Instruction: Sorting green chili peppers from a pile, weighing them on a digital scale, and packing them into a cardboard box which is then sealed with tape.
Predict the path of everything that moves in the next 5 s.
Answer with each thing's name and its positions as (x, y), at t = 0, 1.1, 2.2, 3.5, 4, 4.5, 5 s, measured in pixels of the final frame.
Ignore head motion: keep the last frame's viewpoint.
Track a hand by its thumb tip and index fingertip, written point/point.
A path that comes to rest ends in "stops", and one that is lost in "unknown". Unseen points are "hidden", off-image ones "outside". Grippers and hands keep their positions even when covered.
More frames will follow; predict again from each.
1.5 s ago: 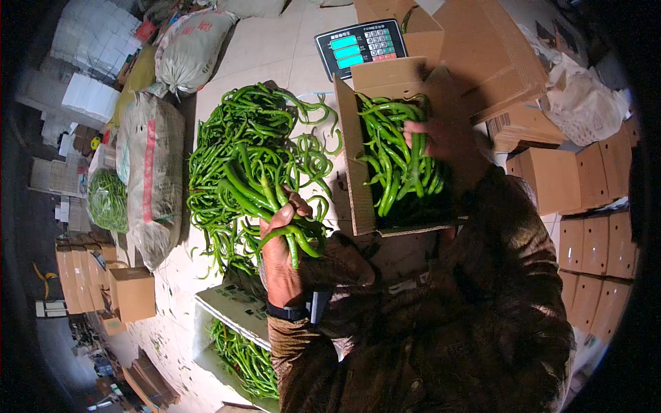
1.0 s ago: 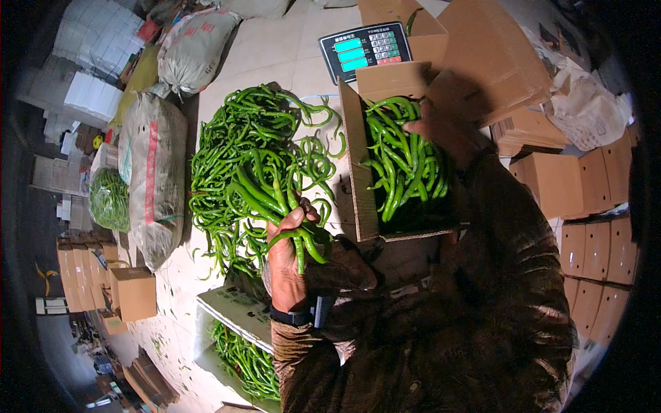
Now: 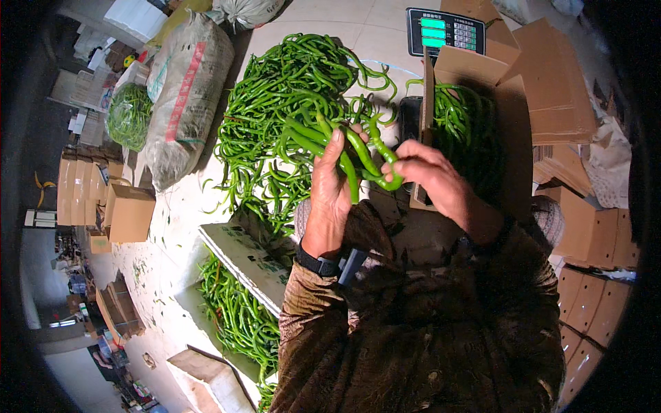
bunch of green chili peppers: (339, 150) (319, 133) (379, 119) (438, 172) (434, 181) (432, 187) (435, 197)
left hand: (335, 132)/(348, 129) (364, 137)/(354, 122) (418, 174)/(391, 137) (379, 150)/(372, 130) (378, 156)/(374, 143) (370, 165)/(354, 142) (382, 164)/(378, 152)
right hand: (400, 169)/(395, 171) (344, 206)/(324, 195) (385, 144)/(377, 93) (439, 172)/(419, 176) (441, 182)/(415, 175) (440, 174)/(409, 196) (439, 193)/(414, 194)

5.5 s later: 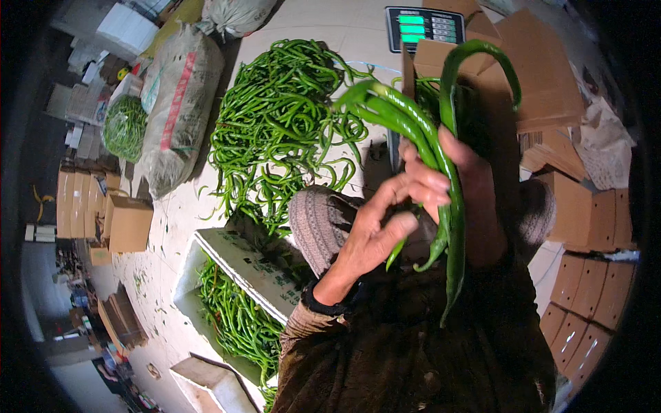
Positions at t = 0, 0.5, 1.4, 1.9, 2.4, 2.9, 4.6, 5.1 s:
bunch of green chili peppers: (432, 145) (510, 97) (508, 126) (520, 138) (537, 147) (530, 155) (523, 110) hidden
long green chili pepper with pale spot: hidden hidden hidden hidden hidden hidden (430, 82) (461, 143)
left hand: (416, 215)/(415, 183) (419, 199)/(424, 195) (498, 108)/(499, 106) (469, 66)/(460, 64) (525, 137)/(523, 109) (525, 130)/(515, 115) (428, 96)/(423, 86) (470, 90)/(471, 73)
right hand: (446, 120)/(415, 134) (527, 78)/(499, 64) (520, 132)/(489, 124) (529, 137)/(505, 133) (544, 154)/(523, 151) (535, 178)/(513, 164) (519, 119)/(502, 120) (490, 128)/(488, 119)

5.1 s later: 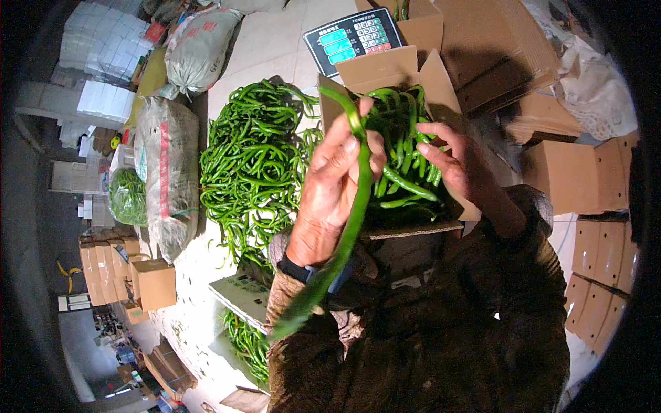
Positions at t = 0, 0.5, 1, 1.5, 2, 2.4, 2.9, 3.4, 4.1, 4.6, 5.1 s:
long green chili pepper with pale spot: (358, 201) (373, 246) (374, 254) (326, 125) hidden hidden hidden hidden hidden hidden hidden
curved green chili pepper: hidden hidden hidden hidden hidden hidden hidden hidden hidden (370, 133) (236, 142)
left hand: (352, 141)/(365, 105) (389, 199)/(378, 126) (382, 218)/(395, 156) (335, 112)/(334, 105) (358, 135)/(354, 112) (352, 148)/(348, 131) (332, 137)/(324, 125) (352, 154)/(354, 140) (362, 133)/(357, 119) (397, 149)/(365, 119) (239, 149)/(236, 140)
right hand: (421, 147)/(422, 132) (412, 178)/(402, 164) (424, 184)/(408, 169) (446, 131)/(437, 126) (430, 168)/(426, 149) (447, 127)/(442, 122) (449, 134)/(441, 124) (425, 150)/(423, 143) (406, 189)/(403, 170) (399, 181)/(403, 161) (429, 150)/(425, 141)

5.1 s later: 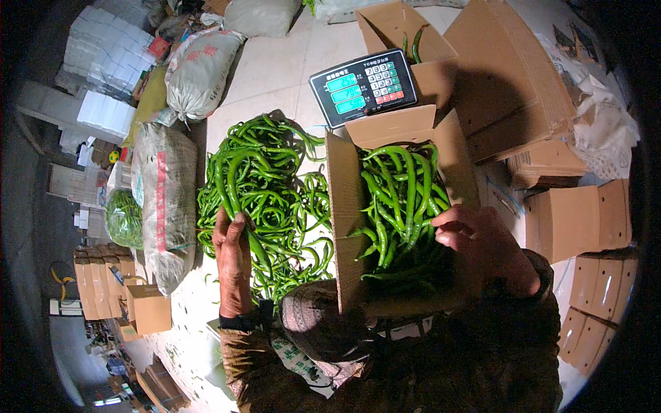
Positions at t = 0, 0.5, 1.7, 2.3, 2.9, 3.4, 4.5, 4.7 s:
curved green chili pepper: (237, 206) (264, 227) hidden hidden hidden hidden hidden hidden
slender green chili pepper: hidden hidden (345, 186) (242, 227) (243, 222) (244, 226) hidden hidden
left hand: (240, 216)/(236, 203) (276, 248)/(274, 241) (350, 200)/(344, 183) (241, 241)/(236, 220) (242, 234)/(239, 219) (241, 236)/(236, 217) (382, 211)/(375, 180) (386, 194)/(383, 170)
right hand: (443, 236)/(439, 224) (447, 215)/(446, 204) (437, 246)/(435, 231) (436, 234)/(438, 216) (442, 223)/(446, 205) (438, 227)/(444, 205) (426, 214)/(423, 200) (403, 231)/(405, 215)

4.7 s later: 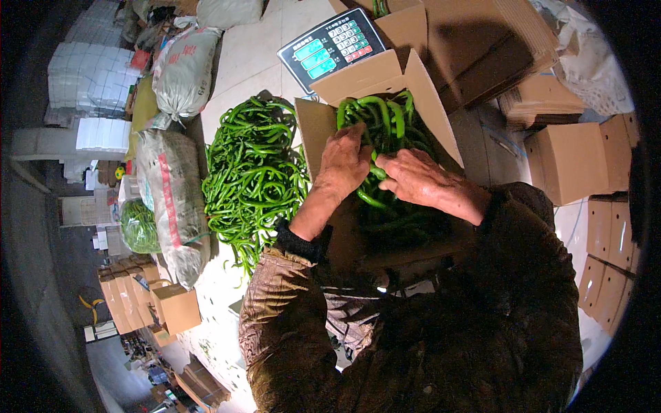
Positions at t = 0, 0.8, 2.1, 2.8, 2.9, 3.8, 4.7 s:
clear bubble wrap sheet: hidden hidden (499, 348) (507, 311) (514, 317) (589, 283) (460, 92)
left hand: (366, 144)/(360, 121) (400, 147)/(370, 122) (386, 184)/(386, 162) (522, 288)/(536, 252) (542, 309)/(570, 270) (611, 223)/(608, 206) (320, 93)/(307, 78)
right hand: (391, 178)/(390, 163) (432, 148)/(427, 125) (497, 310)/(500, 309) (535, 311)/(535, 308) (546, 297)/(549, 291) (615, 284)/(614, 279) (539, 111)/(545, 66)

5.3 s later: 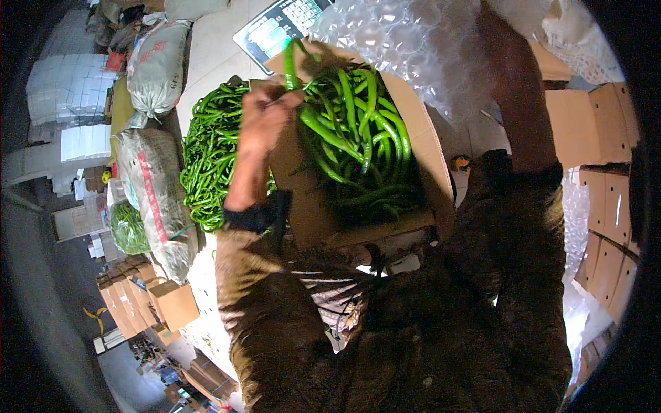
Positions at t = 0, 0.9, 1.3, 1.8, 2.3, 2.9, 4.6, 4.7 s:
clear bubble wrap sheet: (408, 46) (412, 62) (415, 68) (417, 76) (425, 84) (419, 89) (418, 106) (420, 104)
left hand: (303, 93)/(298, 89) (359, 181)/(365, 170) (357, 178)/(377, 161) (385, 208)/(410, 196) (396, 177)/(418, 183) (383, 168)/(406, 162) (377, 185)/(401, 178) (376, 183)/(401, 175)
right hand: (493, 19)/(473, 8) (503, 43)/(490, 18) (488, 52)/(487, 21) (489, 50)/(489, 21) (512, 21)/(483, 8) (489, 9)/(473, 6) (490, 24)/(456, 12) (488, 26)/(455, 13)

